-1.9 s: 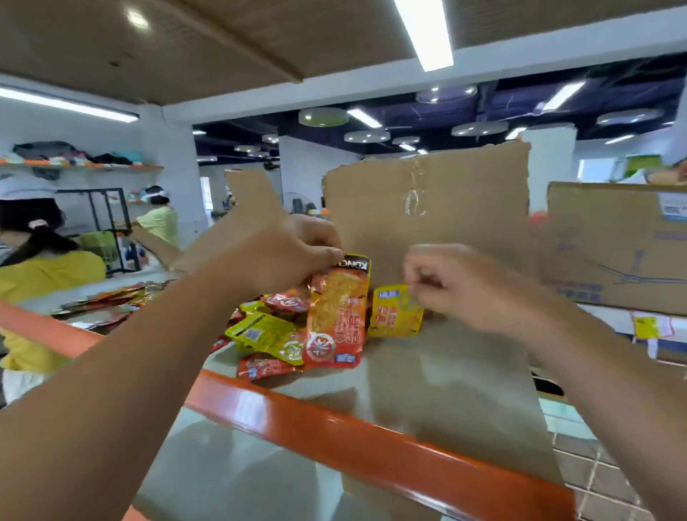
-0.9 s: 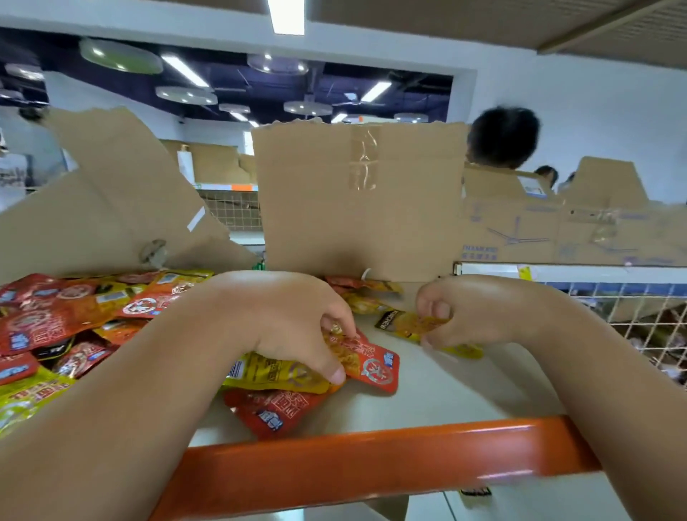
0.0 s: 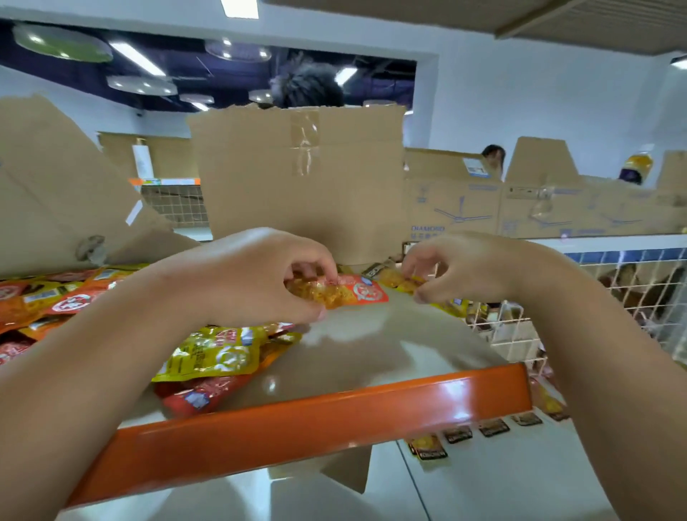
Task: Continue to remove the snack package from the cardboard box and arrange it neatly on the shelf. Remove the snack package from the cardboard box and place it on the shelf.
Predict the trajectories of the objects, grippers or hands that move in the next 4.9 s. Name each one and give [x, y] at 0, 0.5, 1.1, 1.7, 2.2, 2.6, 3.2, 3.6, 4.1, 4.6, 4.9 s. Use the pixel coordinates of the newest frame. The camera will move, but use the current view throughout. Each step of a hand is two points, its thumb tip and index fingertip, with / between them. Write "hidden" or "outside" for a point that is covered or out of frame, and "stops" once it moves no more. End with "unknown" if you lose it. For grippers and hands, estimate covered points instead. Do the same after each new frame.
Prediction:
red KONCHEW snack packet: [331, 291] [544, 303] [559, 372] [461, 424] [429, 437] [417, 441] [418, 439] [419, 437] [405, 440] stops
yellow KONCHEW snack packet: [419, 288] outside outside [559, 392] [517, 381] [521, 382] [526, 389] [532, 394] [590, 389] [673, 425] [675, 457]
left hand: [327, 314]/[342, 281] [619, 334]/[618, 298] [644, 400]/[625, 361] [510, 420]/[478, 397] [483, 410]/[456, 407] [472, 426]/[449, 420] [475, 422]/[449, 420] [479, 421]/[454, 418] [556, 412]/[535, 397] [636, 423]/[619, 405] [619, 420]/[610, 402]
right hand: [415, 296]/[401, 279] outside outside [561, 406]/[543, 385] [519, 390]/[508, 373] [524, 392]/[511, 376] [530, 399]/[517, 382] [534, 405]/[524, 390] [588, 401]/[580, 384] outside/[672, 422] outside/[651, 444]

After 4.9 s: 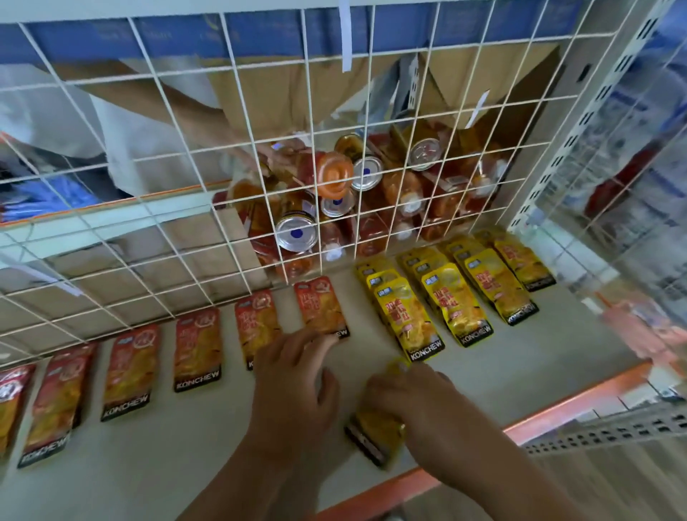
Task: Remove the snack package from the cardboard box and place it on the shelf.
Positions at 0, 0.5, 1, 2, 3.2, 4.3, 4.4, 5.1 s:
yellow KONCHEW snack packet: [381, 421] [377, 404] [380, 391] [525, 264] [522, 261] hidden hidden hidden
left hand: [324, 372]/[333, 337] [324, 380]/[332, 350] [335, 391]/[344, 359] [480, 353]/[489, 331] [478, 352]/[481, 328] unknown
right hand: [409, 421]/[359, 402] [359, 427]/[372, 400] [361, 419]/[378, 388] [528, 272]/[533, 259] [525, 268]/[529, 256] unknown

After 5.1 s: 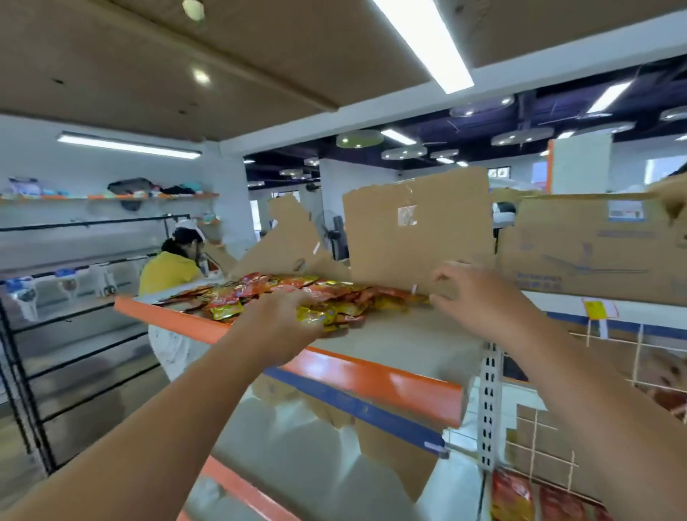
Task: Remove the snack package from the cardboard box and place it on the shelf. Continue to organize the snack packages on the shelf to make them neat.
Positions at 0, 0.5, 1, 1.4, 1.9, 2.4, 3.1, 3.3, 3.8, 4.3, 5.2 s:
yellow KONCHEW snack packet: hidden [315, 315] [318, 280] [353, 322] [367, 316] [381, 288] outside outside outside outside outside
red KONCHEW snack packet: hidden [391, 291] [397, 272] [407, 327] [407, 324] [424, 291] outside outside outside outside outside
left hand: [323, 323]/[319, 301] [322, 327]/[324, 303] [314, 249]/[312, 260] [361, 297]/[355, 294] [361, 327]/[380, 310] [376, 303]/[389, 284] outside outside outside outside outside
right hand: [432, 292]/[431, 282] [401, 300]/[401, 298] [414, 260]/[407, 264] [409, 324]/[415, 316] [394, 326]/[405, 316] [416, 298]/[430, 297] outside unknown

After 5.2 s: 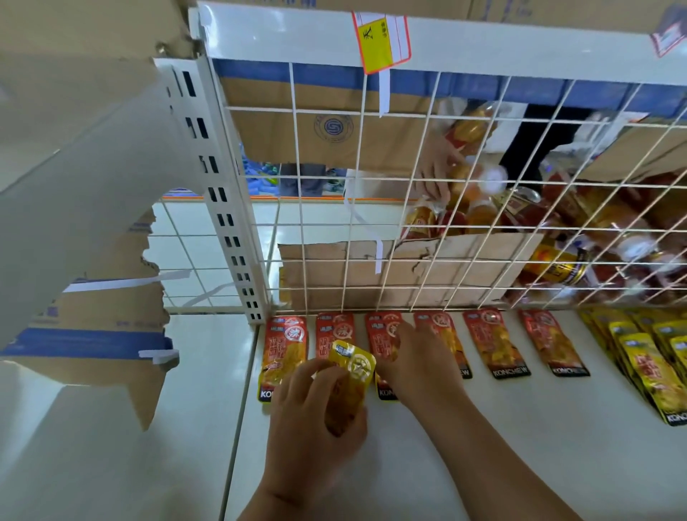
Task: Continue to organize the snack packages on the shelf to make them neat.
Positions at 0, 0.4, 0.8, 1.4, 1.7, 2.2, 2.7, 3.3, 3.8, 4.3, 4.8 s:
yellow KONCHEW snack packet: [347, 385] [347, 384] [373, 399] [501, 398] [673, 415] outside outside outside outside outside outside
left hand: [366, 412]/[345, 371] [365, 411]/[345, 371] [363, 428]/[361, 392] [441, 444]/[450, 414] [594, 454]/[606, 422] [686, 411]/[680, 388] [677, 405]/[659, 381] [681, 403]/[659, 381] [681, 404]/[657, 382] stops
right hand: [369, 352]/[396, 334] [385, 360]/[402, 371] [372, 409]/[388, 399] [483, 428]/[520, 389] [657, 439]/outside outside outside outside outside outside outside

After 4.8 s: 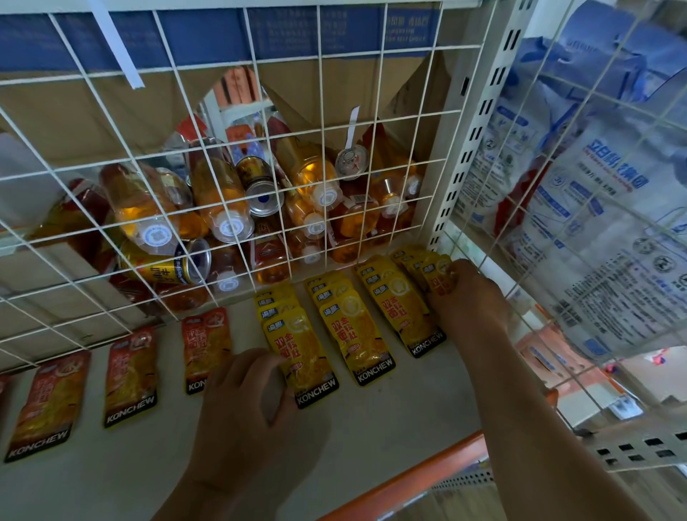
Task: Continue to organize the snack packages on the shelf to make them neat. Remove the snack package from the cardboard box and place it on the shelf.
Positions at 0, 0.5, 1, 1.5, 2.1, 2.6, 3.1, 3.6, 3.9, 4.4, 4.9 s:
yellow KONCHEW snack packet: [442, 279] [445, 282] [453, 290] stops
left hand: [287, 390]/[285, 367] [286, 390]/[284, 367] [287, 388]/[285, 363] [286, 387]/[284, 364] [287, 388]/[291, 357] [218, 421]/[216, 373] unknown
right hand: [432, 292]/[447, 277] [427, 290]/[448, 269] [402, 318]/[417, 293] [391, 323]/[414, 293] [376, 336]/[388, 317] [274, 386]/[285, 359] unknown

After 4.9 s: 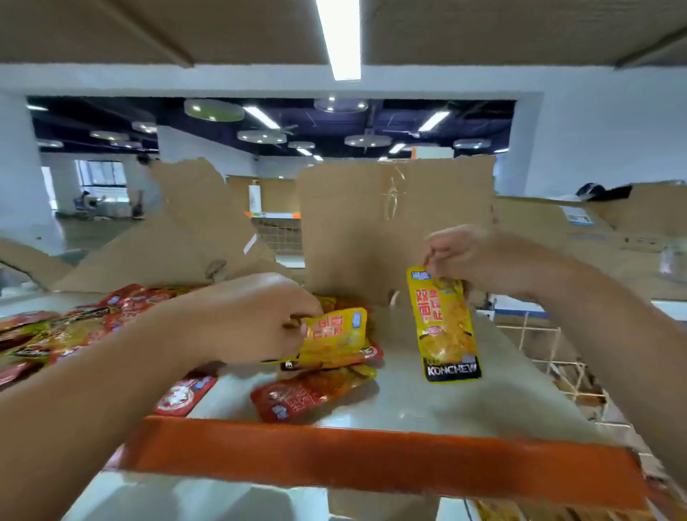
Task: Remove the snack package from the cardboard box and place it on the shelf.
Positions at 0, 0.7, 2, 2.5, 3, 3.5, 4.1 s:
yellow KONCHEW snack packet: [325, 338] [362, 372] outside outside outside stops
yellow KONCHEW snack packet: [443, 323] [443, 363] outside outside outside outside outside
left hand: [300, 330]/[320, 328] [360, 387]/[382, 351] outside outside outside outside outside
right hand: [430, 270]/[426, 278] [431, 367]/[429, 339] outside outside outside outside outside

